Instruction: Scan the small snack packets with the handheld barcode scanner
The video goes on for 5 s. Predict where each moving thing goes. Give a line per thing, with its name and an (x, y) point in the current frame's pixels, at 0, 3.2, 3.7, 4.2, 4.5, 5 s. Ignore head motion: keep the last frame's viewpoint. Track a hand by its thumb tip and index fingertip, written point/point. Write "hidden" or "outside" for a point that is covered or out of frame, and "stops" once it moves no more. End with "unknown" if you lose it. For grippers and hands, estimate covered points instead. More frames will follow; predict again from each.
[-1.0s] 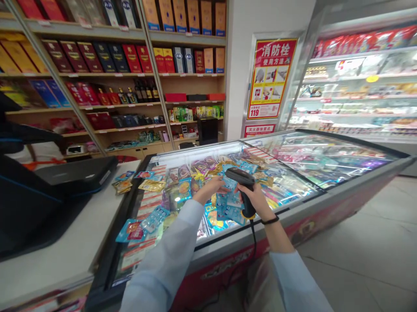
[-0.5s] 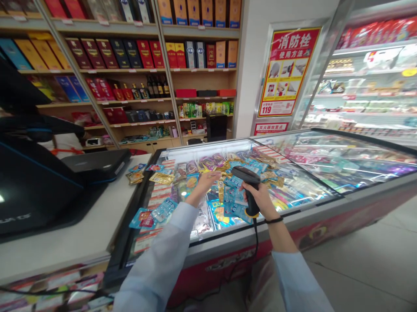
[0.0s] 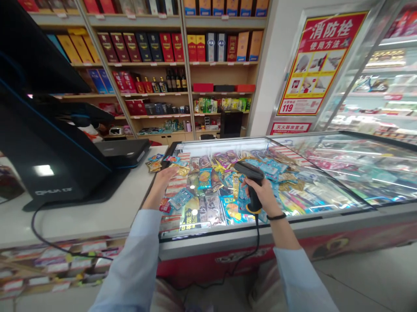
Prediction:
black handheld barcode scanner: (251, 178) (209, 177) (245, 169) (280, 169) (275, 171) (262, 171)
light blue snack packet: (180, 198) (183, 170) (212, 169) (256, 166) (255, 168) hidden
left hand: (179, 170)/(179, 169) (183, 168)/(183, 171) (217, 168)/(214, 172) (255, 173)/(252, 172) (247, 172)/(247, 176) (216, 174)/(216, 173)
right hand: (244, 179)/(244, 186) (204, 182)/(207, 187) (240, 172)/(240, 178) (273, 170)/(271, 177) (268, 172)/(267, 179) (255, 173)/(255, 179)

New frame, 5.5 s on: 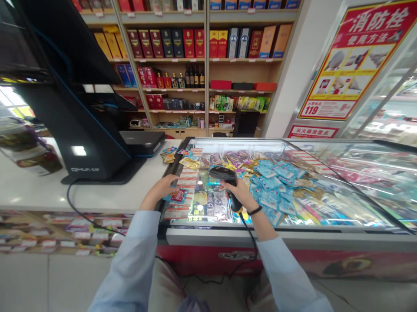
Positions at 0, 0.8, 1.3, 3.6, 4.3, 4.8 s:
black handheld barcode scanner: (226, 179) (221, 178) (222, 178) (301, 189) (299, 186) (258, 185)
blue and red snack packet: (176, 195) (196, 170) (193, 175) (253, 185) hidden hidden
left hand: (180, 190)/(181, 181) (200, 170)/(197, 170) (195, 166)/(198, 165) (262, 182)/(256, 176) (239, 169)/(237, 165) (212, 178)/(211, 177)
right hand: (221, 183)/(223, 188) (216, 181)/(219, 182) (218, 180)/(220, 182) (293, 190)/(291, 193) (291, 188)/(288, 192) (252, 187)/(252, 190)

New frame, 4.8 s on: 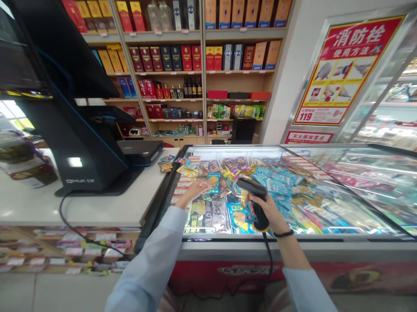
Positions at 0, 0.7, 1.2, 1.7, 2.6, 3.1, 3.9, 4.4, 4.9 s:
black handheld barcode scanner: (255, 193) (241, 191) (241, 189) (236, 191) (229, 193) (225, 195) (222, 195) (222, 196) (219, 197)
gold foil snack packet: (188, 172) (188, 172) (189, 173) (201, 167) (205, 167) (207, 169) (206, 169) stops
left hand: (209, 187)/(208, 185) (202, 181)/(198, 181) (189, 178)/(188, 171) (206, 172)/(205, 171) (206, 175)/(205, 167) (205, 174)/(204, 166) (205, 174)/(204, 166) (205, 174)/(204, 166) (205, 176)/(203, 170)
right hand: (249, 196)/(249, 199) (236, 193)/(236, 196) (236, 193)/(237, 194) (231, 194)/(232, 198) (229, 202)/(232, 203) (225, 204)/(227, 204) (223, 204)/(225, 205) (223, 205)/(224, 205) (219, 206)/(219, 203)

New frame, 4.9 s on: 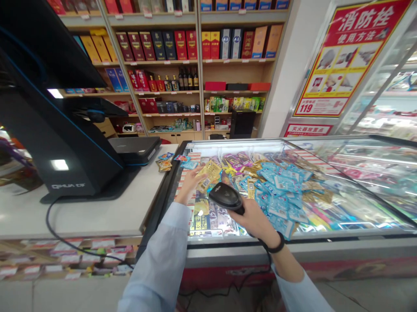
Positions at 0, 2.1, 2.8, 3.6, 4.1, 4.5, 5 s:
black handheld barcode scanner: (227, 199) (273, 201) (256, 196) (246, 198) (242, 199) (238, 200) (234, 199)
gold foil snack packet: (211, 172) (272, 179) stops
gold foil snack packet: (165, 166) (164, 166) (218, 179) (201, 181) (201, 174) stops
left hand: (208, 175)/(206, 169) (167, 170)/(169, 165) (211, 176)/(210, 173) (191, 179)/(191, 179) (189, 170)/(190, 172) stops
right hand: (228, 209)/(227, 205) (267, 207)/(269, 214) (252, 204)/(256, 209) (243, 206)/(247, 209) (242, 208)/(245, 211) (237, 210)/(240, 215) (233, 208)/(236, 213)

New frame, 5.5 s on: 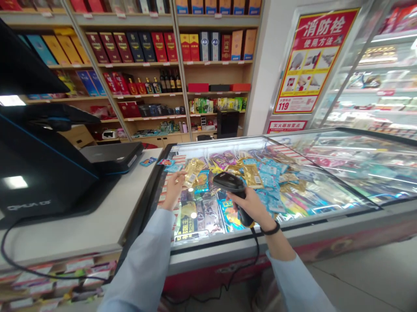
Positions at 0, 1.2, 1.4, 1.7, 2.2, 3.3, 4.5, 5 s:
black handheld barcode scanner: (232, 187) (290, 184) (285, 182) (266, 176) (216, 187) (203, 192) (200, 192) (233, 179)
gold foil snack packet: (194, 169) (256, 188) stops
gold foil snack packet: (192, 181) (192, 181) (192, 181) (192, 181) (186, 184) (181, 172) (181, 171) (205, 180)
left hand: (186, 175)/(185, 174) (256, 202)/(255, 186) (243, 187)/(240, 174) (186, 170)/(186, 162) (177, 184)/(172, 180) (172, 174)/(170, 176) (171, 174)/(169, 176) (194, 177)/(191, 178)
right hand: (226, 194)/(229, 200) (281, 183)/(281, 189) (276, 182)/(277, 189) (257, 177)/(258, 183) (209, 193)/(213, 199) (201, 200)/(205, 202) (200, 200)/(202, 202) (228, 183)/(230, 190)

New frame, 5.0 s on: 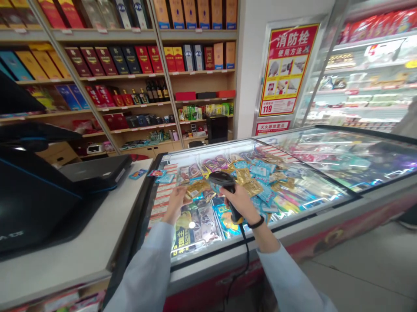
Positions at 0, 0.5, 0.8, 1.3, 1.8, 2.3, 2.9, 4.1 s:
black handheld barcode scanner: (224, 185) (270, 179) (275, 182) (233, 181) (218, 190) (220, 189) (219, 189) (205, 193)
gold foil snack packet: (197, 188) (242, 173) stops
blue and red snack packet: (156, 173) (156, 173) (156, 173) (155, 174) (161, 175) (164, 172) (179, 173) (177, 175)
left hand: (186, 186)/(183, 188) (234, 174)/(232, 167) (225, 181)/(228, 178) (161, 183)/(164, 177) (154, 176)/(159, 173) (160, 175)/(162, 176) (179, 176)/(179, 179) (175, 179)/(176, 182)
right hand: (219, 189)/(222, 196) (263, 180)/(264, 187) (266, 182)/(267, 189) (225, 182)/(227, 188) (212, 193)/(214, 201) (215, 192)/(217, 200) (213, 193)/(215, 200) (201, 201)/(206, 208)

